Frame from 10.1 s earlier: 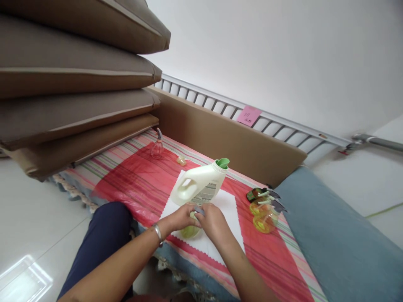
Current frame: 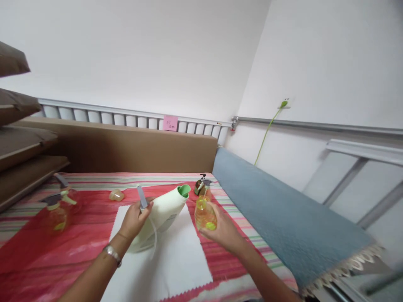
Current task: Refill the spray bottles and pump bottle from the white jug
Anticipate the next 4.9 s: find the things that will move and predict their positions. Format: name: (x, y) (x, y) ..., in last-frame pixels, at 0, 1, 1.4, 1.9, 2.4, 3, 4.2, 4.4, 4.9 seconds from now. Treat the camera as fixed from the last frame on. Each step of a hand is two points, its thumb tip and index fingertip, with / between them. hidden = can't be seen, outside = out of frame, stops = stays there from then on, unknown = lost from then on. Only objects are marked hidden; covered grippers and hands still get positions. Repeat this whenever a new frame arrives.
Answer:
yellow spray bottle: (205, 216) (209, 191) (209, 190) (208, 190) (207, 189) (202, 189) (152, 270) (149, 269) (148, 270)
grey trigger spray head with tube: (142, 199) (157, 191) (159, 191) (160, 192) (160, 193) (150, 194) (62, 226) (57, 239) (52, 244)
white jug with green spout: (160, 216) (169, 214) (169, 215) (171, 216) (171, 217) (163, 217) (140, 216) stops
left hand: (153, 203)/(155, 201) (165, 198)/(166, 198) (166, 198)/(167, 198) (167, 199)/(168, 199) (166, 199)/(168, 200) (157, 201)/(159, 201) (83, 217)/(101, 213) (83, 228)/(101, 227) (80, 235)/(96, 233)
right hand: (203, 228)/(204, 202) (218, 194)/(207, 180) (219, 191)/(207, 181) (217, 188)/(206, 181) (208, 186)/(201, 181) (210, 191)/(198, 179) (148, 293)/(156, 246) (144, 295)/(153, 246) (143, 296)/(152, 247)

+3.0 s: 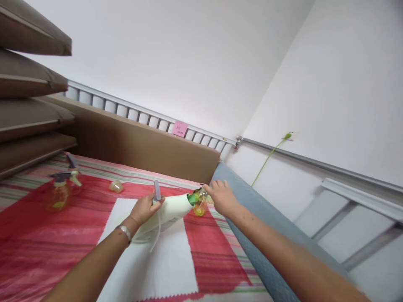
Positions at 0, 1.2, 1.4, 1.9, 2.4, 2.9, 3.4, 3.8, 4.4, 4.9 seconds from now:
yellow spray bottle: (205, 197) (146, 265) (144, 263) (143, 264) (140, 270) (134, 275) (140, 276) (134, 279) (129, 283) (130, 282)
grey trigger spray head with tube: (157, 191) (82, 202) (79, 213) (77, 216) (130, 245) (132, 254) (137, 250) (140, 251) (132, 258) (132, 253)
white jug with green spout: (165, 216) (143, 210) stops
left hand: (164, 199)/(164, 199) (100, 198)/(114, 199) (101, 208)/(114, 212) (101, 214)/(112, 215) (146, 247)/(152, 239) (141, 258)/(143, 246) (147, 254)/(148, 247) (142, 257)/(148, 250) (143, 263)/(142, 248) (144, 264)/(145, 247)
right hand: (213, 200)/(204, 187) (140, 287)/(153, 243) (137, 287)/(151, 242) (135, 288)/(150, 242) (126, 289)/(146, 240) (121, 293)/(136, 251) (160, 259)/(162, 232) (145, 250)/(131, 249) (133, 256)/(131, 254) (136, 252)/(134, 251)

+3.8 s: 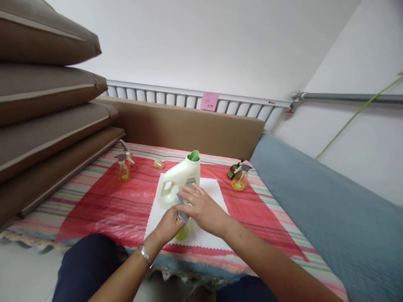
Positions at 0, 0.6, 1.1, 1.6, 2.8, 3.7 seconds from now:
left hand: (186, 216)/(190, 211) (186, 220)/(184, 209) (188, 220)/(187, 209) (189, 223)/(188, 211) (189, 225)/(191, 212) (186, 220)/(189, 209)
right hand: (187, 210)/(175, 208) (178, 214)/(176, 212) (180, 211)/(178, 210) stops

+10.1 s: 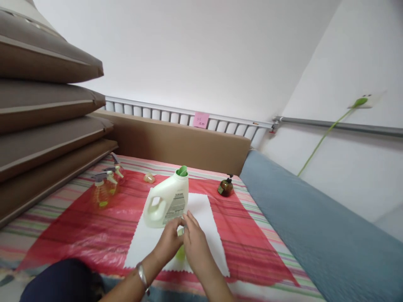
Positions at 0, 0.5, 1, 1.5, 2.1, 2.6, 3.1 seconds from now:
yellow spray bottle: (181, 251) (180, 251) (181, 251) (180, 253) (180, 250) (184, 247) (182, 239)
grey trigger spray head with tube: (181, 229) (182, 232) (182, 231) (181, 232) (184, 227) (187, 228) (166, 207)
left hand: (185, 233)/(190, 225) (185, 235)/(188, 219) (184, 237)/(192, 227) (184, 234)/(190, 222) (185, 235)/(192, 226) (186, 237)/(188, 225) (175, 211)/(173, 205)
right hand: (186, 229)/(182, 213) (185, 228)/(181, 212) (185, 230)/(181, 214) (185, 230)/(181, 214) (184, 226)/(183, 210) (178, 256)/(187, 225) (176, 249)/(188, 226)

